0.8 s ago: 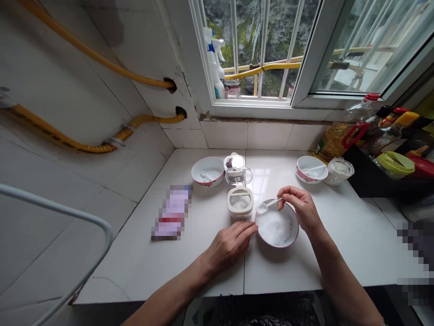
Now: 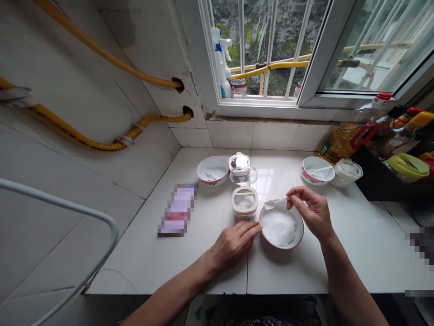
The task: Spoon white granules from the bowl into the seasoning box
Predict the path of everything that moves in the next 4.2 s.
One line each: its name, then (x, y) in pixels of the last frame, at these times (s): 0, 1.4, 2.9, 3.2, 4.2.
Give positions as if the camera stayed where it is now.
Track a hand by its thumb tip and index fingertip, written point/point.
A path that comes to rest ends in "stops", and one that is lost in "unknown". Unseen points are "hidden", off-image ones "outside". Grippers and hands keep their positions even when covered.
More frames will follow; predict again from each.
small white plastic spoon: (277, 202) (274, 212) (262, 198) (277, 213) (276, 211)
right hand: (290, 196)/(286, 197) (286, 204)/(280, 210) (278, 201)/(270, 203) (289, 204)/(282, 211) (288, 200)/(284, 203)

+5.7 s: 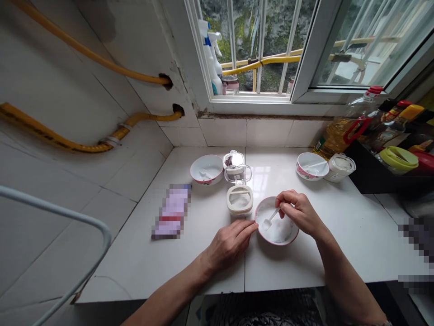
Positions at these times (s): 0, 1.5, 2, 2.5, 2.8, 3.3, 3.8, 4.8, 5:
small white plastic spoon: (273, 216) (272, 210) (271, 212) (274, 207) (264, 191) (273, 204) (268, 213) (250, 200) (259, 196)
right hand: (283, 205)/(278, 212) (282, 202)/(278, 209) (283, 200)/(279, 204) (286, 196)/(283, 199) (280, 189)/(278, 189) (286, 197)/(281, 203) (280, 204)/(275, 210) (266, 203)/(257, 206) (277, 200)/(268, 202)

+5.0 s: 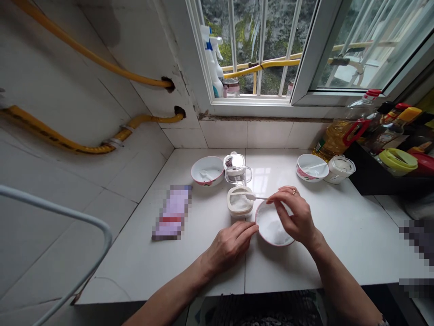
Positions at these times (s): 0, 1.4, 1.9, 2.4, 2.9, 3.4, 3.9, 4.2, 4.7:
small white plastic spoon: (259, 197) (270, 211) (271, 210) (272, 203) (262, 198) (269, 219) (271, 215) (269, 207) (260, 199)
right hand: (277, 201)/(268, 203) (279, 205)/(272, 210) (282, 202)/(276, 207) (285, 192)/(281, 196) (280, 200)/(271, 201) (277, 209)/(271, 217) (281, 203)/(277, 207) (282, 195)/(278, 198) (278, 201)/(270, 202)

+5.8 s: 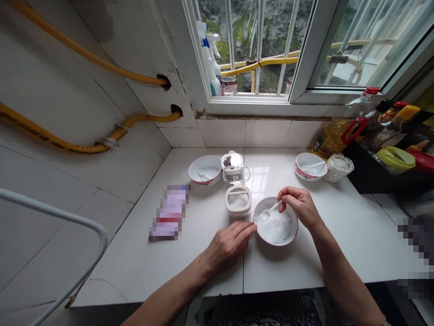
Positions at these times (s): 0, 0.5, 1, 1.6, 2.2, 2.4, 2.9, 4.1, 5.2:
small white plastic spoon: (271, 209) (256, 194) (272, 203) (271, 216) (268, 206) (264, 197) (267, 200) (267, 207) (270, 210)
right hand: (283, 198)/(278, 202) (273, 196)/(266, 196) (286, 197)/(279, 203) (280, 205)/(276, 212) (280, 193)/(276, 197) (279, 190)/(275, 192) (283, 198)/(275, 200) (276, 202)/(268, 206) (282, 197)/(278, 202)

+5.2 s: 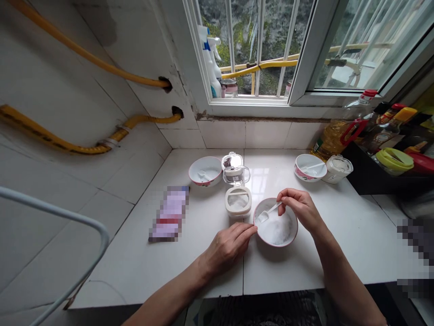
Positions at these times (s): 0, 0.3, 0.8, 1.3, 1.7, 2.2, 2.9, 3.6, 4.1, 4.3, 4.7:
small white plastic spoon: (270, 211) (265, 195) (275, 200) (272, 222) (276, 216) (263, 194) (271, 215) (272, 211) (263, 198) (252, 195) (267, 202)
right hand: (282, 198)/(278, 203) (282, 190)/(276, 192) (291, 194)/(285, 197) (279, 211)/(274, 220) (285, 201)/(281, 207) (280, 190)/(276, 192) (279, 207)/(272, 214) (283, 198)/(279, 203) (279, 191)/(275, 193) (268, 201)/(262, 201) (283, 196)/(278, 200)

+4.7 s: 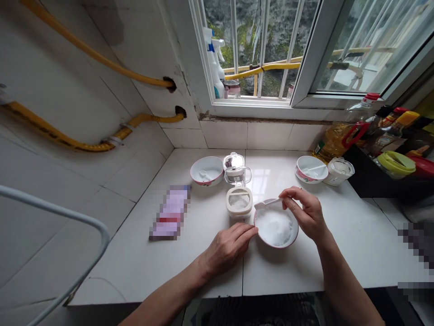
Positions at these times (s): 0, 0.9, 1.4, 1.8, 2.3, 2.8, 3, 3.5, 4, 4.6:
small white plastic spoon: (268, 203) (272, 217) (265, 199) (252, 199) (273, 224) (274, 220) (274, 216) (257, 194) (269, 205) (270, 215)
right hand: (285, 197)/(279, 201) (282, 203)/(279, 208) (279, 194)/(275, 196) (270, 205)/(260, 208) (280, 215)/(278, 221) (284, 207)/(281, 211) (285, 203)/(283, 206) (272, 197)/(271, 197) (286, 204)/(282, 207) (282, 208)/(279, 210)

